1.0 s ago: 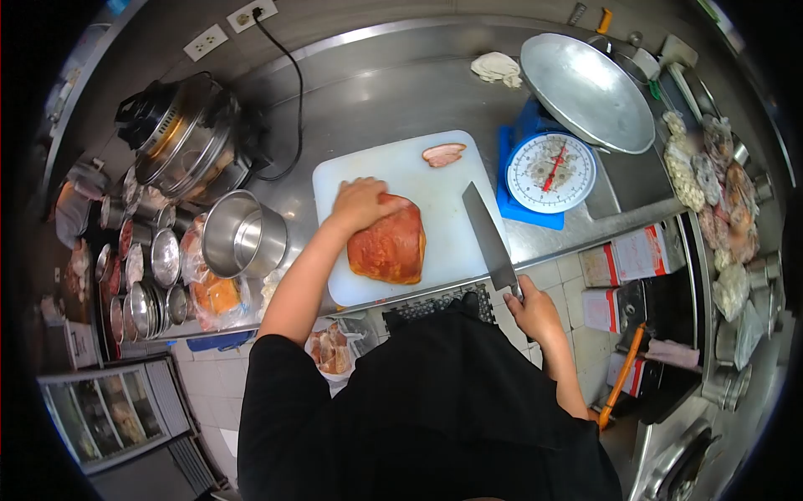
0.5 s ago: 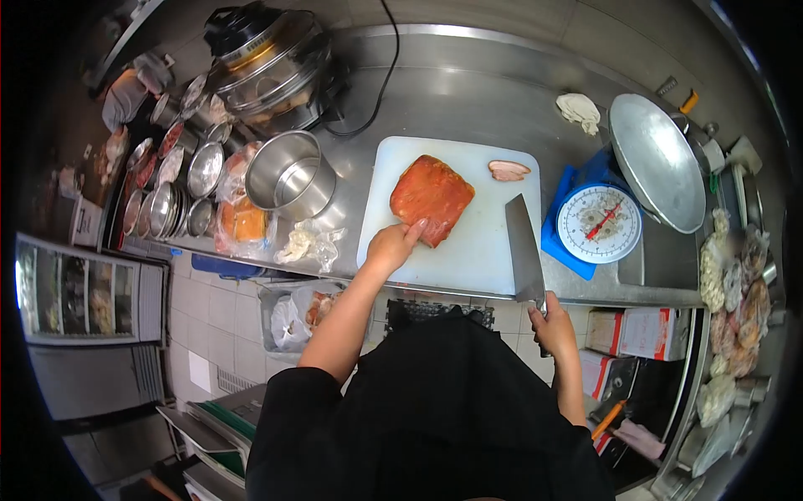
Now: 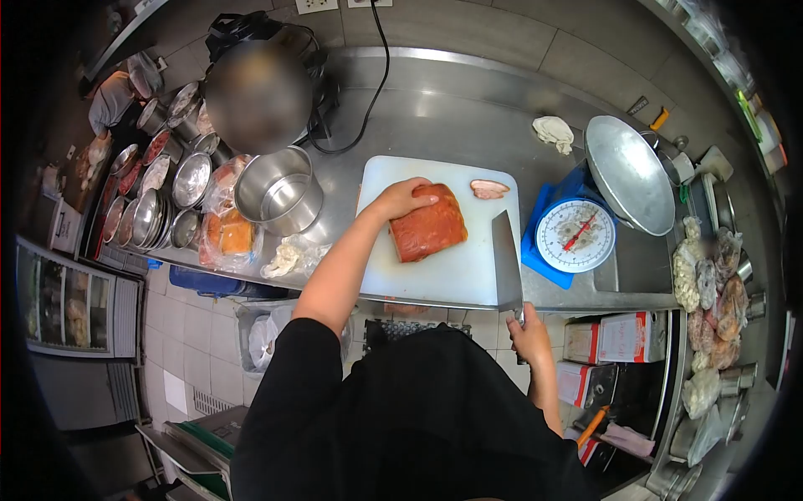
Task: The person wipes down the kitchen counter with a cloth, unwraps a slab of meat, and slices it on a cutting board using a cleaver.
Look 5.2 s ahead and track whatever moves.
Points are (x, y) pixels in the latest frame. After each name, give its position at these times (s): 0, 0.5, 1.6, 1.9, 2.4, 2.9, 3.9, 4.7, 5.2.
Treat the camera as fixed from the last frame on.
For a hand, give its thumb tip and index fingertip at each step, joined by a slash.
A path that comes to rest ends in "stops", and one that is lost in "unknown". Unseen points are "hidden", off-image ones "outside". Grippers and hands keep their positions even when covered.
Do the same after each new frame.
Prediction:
steel cleaver with dark handle: (508, 271) (508, 269) (507, 269) (507, 269) (508, 268) (463, 237) (428, 233) stops
left hand: (435, 193)/(427, 181) (375, 167)/(407, 181) (374, 175)/(402, 187) unknown
right hand: (510, 317)/(517, 309) (510, 315)/(516, 306) (510, 315)/(514, 306) (509, 316)/(515, 309) (510, 315)/(515, 308) (475, 304)/(482, 291) (440, 291)/(452, 277) (442, 293)/(453, 283) (442, 292)/(454, 286)

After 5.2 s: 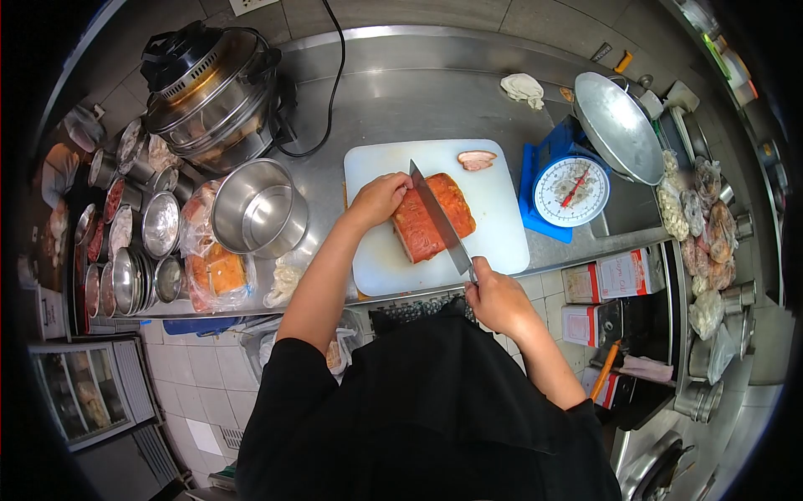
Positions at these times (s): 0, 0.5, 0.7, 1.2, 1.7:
steel cleaver with dark handle: (444, 224) (444, 225) (443, 225) (443, 222) (433, 208)
left hand: (404, 186)/(408, 183) (404, 186)/(408, 183) (404, 186)/(408, 184) (407, 205)/(408, 197) (418, 222)/(416, 213)

